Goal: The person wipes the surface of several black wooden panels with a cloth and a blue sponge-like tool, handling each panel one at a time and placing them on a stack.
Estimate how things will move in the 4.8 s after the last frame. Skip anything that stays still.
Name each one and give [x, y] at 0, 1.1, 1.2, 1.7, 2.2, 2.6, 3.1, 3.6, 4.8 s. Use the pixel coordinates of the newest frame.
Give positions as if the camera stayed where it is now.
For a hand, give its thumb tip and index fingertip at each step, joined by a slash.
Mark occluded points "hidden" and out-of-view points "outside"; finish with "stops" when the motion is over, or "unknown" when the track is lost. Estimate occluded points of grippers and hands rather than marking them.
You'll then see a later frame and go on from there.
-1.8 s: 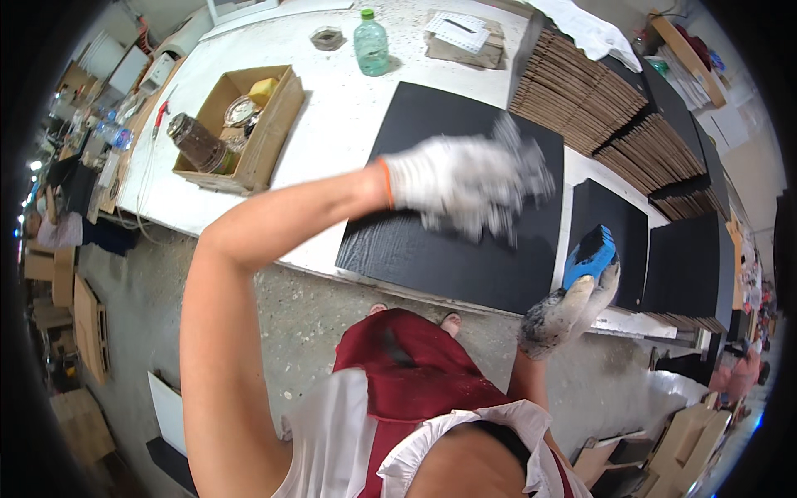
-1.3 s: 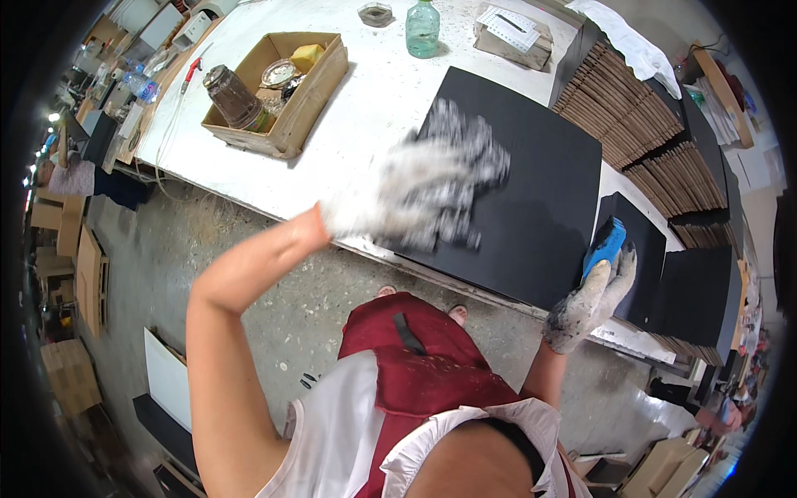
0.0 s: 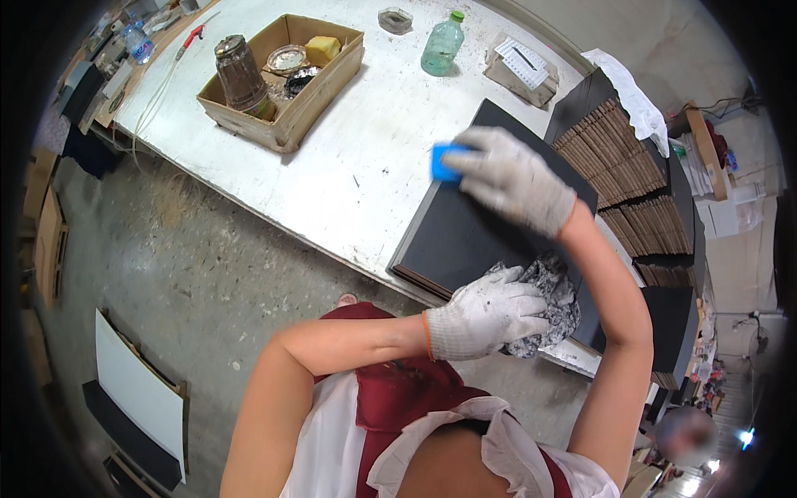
gray stained cloth: [545, 303] [547, 308] [545, 307] [537, 309] [532, 312] [521, 287] [494, 162] [486, 161] [430, 83]
blue sponge tool: [448, 162] [508, 90] [485, 91] [604, 205] [588, 240] [553, 374] [389, 242] [573, 354] [617, 190]
black wooden panel: [496, 222] [496, 222] [496, 222] [496, 222] [496, 222] [496, 222] [496, 222] [501, 224] [514, 155]
left hand: [506, 335]/[546, 326] [506, 332]/[545, 327] [504, 330]/[542, 326] [496, 332]/[536, 326] [499, 335]/[525, 324] [498, 276]/[534, 261] [481, 170]/[494, 136] [467, 160]/[490, 137] [442, 68]/[446, 49]
right hand: [469, 182]/[453, 164] [518, 96]/[514, 83] [493, 98]/[490, 84] [609, 215]/[608, 202] [583, 261]/[595, 243] [539, 397]/[559, 376] [392, 291]/[391, 255] [558, 372]/[576, 352] [631, 200]/[626, 191]

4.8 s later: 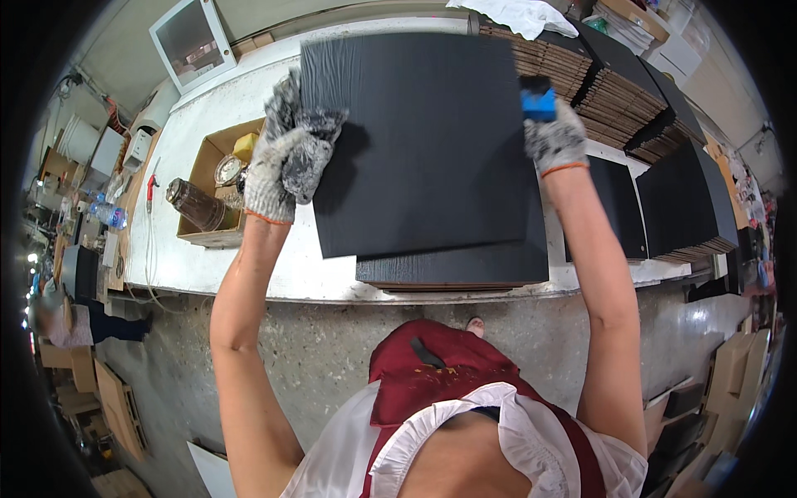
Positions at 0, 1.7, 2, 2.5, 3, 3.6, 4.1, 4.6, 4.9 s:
gray stained cloth: [303, 139] [495, 153] [432, 151] [525, 271] [527, 300] [532, 269] [535, 271] [527, 273] [520, 298]
blue sponge tool: [537, 100] [571, 212] [574, 215] [557, 193] [348, 294] [350, 165] [365, 102] [496, 112] [529, 109]
black wooden panel: [417, 139] [449, 198] stops
left hand: [299, 124]/[299, 105] [479, 181]/[492, 150] [420, 176]/[433, 148] [491, 316]/[527, 282] [501, 309]/[526, 284] [507, 303]/[531, 288] [495, 300]/[531, 284] [490, 302]/[522, 283] [473, 316]/[513, 303]
right hand: [555, 98]/[545, 94] [574, 227]/[582, 207] [582, 228]/[586, 208] [568, 217]/[560, 180] [377, 306]/[354, 295] [371, 178]/[356, 170] [373, 104]/[368, 95] [508, 117]/[497, 104] [540, 118]/[536, 106]

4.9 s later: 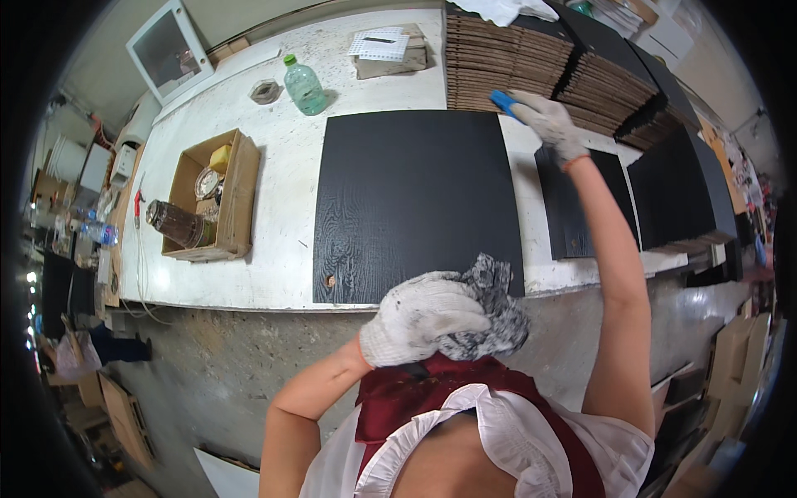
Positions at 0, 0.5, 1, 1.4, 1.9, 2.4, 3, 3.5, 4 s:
gray stained cloth: [491, 311] [485, 324] [371, 164] [370, 167] [361, 171] [365, 172] [381, 160] [384, 163] [521, 294]
blue sponge tool: [503, 102] [528, 298] [397, 307] [338, 302] [529, 276] [520, 267] [324, 266] [534, 216] [571, 231]
left hand: [442, 330]/[483, 317] [435, 342]/[474, 332] [362, 184]/[355, 146] [354, 184]/[355, 148] [350, 186]/[353, 149] [354, 182]/[355, 147] [368, 178]/[370, 141] [364, 186]/[373, 146] [476, 319]/[520, 309]
right hand: [515, 111]/[511, 97] [535, 320]/[537, 294] [421, 336]/[399, 315] [368, 335]/[347, 313] [536, 306]/[537, 279] [528, 295]/[522, 272] [347, 294]/[329, 271] [548, 231]/[546, 204] [572, 246]/[572, 221]

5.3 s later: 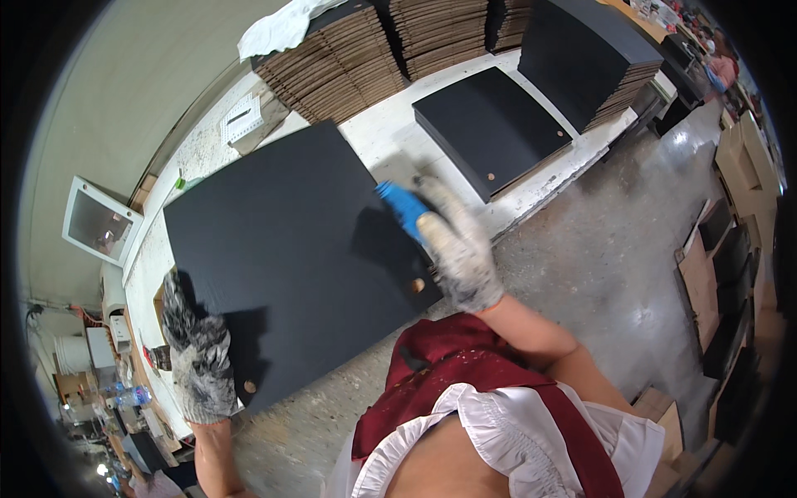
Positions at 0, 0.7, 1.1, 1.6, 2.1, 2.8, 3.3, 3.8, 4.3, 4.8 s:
gray stained cloth: [194, 334] [428, 160] [439, 156] [459, 147] [449, 159] [501, 198] [273, 247] [298, 237] [381, 232] [278, 175]
blue sponge tool: [403, 209] [529, 102] [530, 96] [535, 99] [541, 104] [550, 101] [581, 130] [539, 157] [413, 196] [408, 192]
black wooden panel: [296, 255] [482, 125] [492, 125] [501, 120] [495, 126] [487, 121] stops
black wooden panel: hidden [302, 216] [302, 216] [302, 216] [302, 216] [302, 216] [302, 216] [302, 216] [302, 216] [329, 236]
left hand: [209, 333]/[182, 288] [427, 157]/[429, 147] [438, 155]/[441, 148] [461, 140]/[466, 133] [440, 150]/[448, 148] [505, 199]/[509, 201] [256, 256]/[255, 235] [280, 252]/[284, 213] [385, 252]/[393, 218] [290, 201]/[282, 171]
right hand: [428, 217]/[424, 180] [536, 96]/[526, 94] [540, 92]/[532, 87] [544, 96]/[538, 94] [550, 98]/[548, 98] [556, 96]/[565, 94] [593, 123]/[583, 111] [555, 157]/[537, 143] [413, 221]/[438, 172] [411, 217]/[428, 171]

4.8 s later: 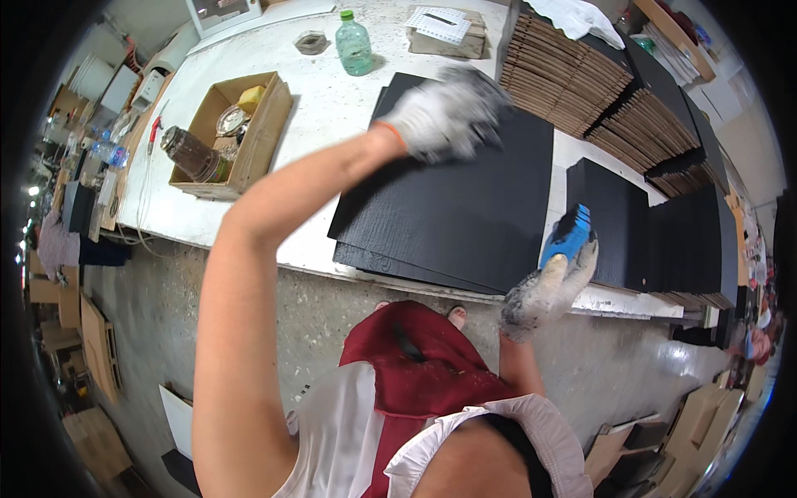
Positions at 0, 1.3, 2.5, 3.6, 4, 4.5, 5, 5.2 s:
gray stained cloth: [471, 106] [483, 278] [501, 279] [491, 282] [480, 291] [469, 291] [394, 144] [400, 146]
blue sponge tool: [567, 237] [561, 217] [342, 207] [497, 96] [523, 100] [551, 324] [304, 269] [372, 279]
black wooden panel: [451, 189] [431, 188] [435, 179] [451, 187] stops
left hand: [459, 134]/[475, 107] [445, 314]/[488, 286] [470, 309]/[505, 284] [446, 303]/[489, 283] [424, 310]/[476, 296] [409, 288]/[456, 261] [385, 158]/[387, 121] [379, 154]/[390, 117]
right hand: [558, 257]/[588, 236] [565, 229]/[575, 199] [374, 211]/[344, 199] [497, 100]/[496, 92] [528, 112]/[530, 100] [550, 352]/[559, 323] [334, 308]/[312, 285] [394, 311]/[378, 288]

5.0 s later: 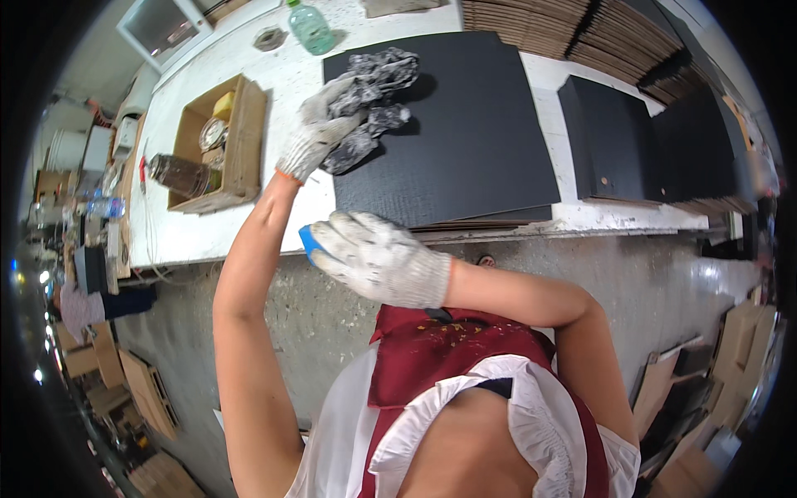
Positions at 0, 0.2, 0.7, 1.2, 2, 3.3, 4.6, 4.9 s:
gray stained cloth: [371, 102] [378, 102] [359, 94] [296, 91] [325, 159] [483, 81] [527, 242] [539, 210]
blue sponge tool: [309, 243] [380, 235] [563, 138] [512, 69] [581, 74] [580, 125] [340, 251] [334, 166]
black wooden panel: [442, 131] [442, 131] [441, 131] [388, 110] [442, 118] [438, 130] stops
left hand: [366, 116]/[359, 82] [359, 115]/[360, 78] [359, 111]/[350, 76] [293, 85]/[295, 68] [331, 171]/[334, 156] [473, 118]/[487, 79] [497, 242]/[521, 214] [501, 241]/[537, 204]
right hand: [349, 275]/[320, 256] [410, 264]/[387, 242] [572, 166]/[579, 133] [533, 68]/[521, 61] [605, 85]/[586, 67] [594, 137]/[597, 123] [377, 255]/[347, 245] [365, 167]/[338, 164]

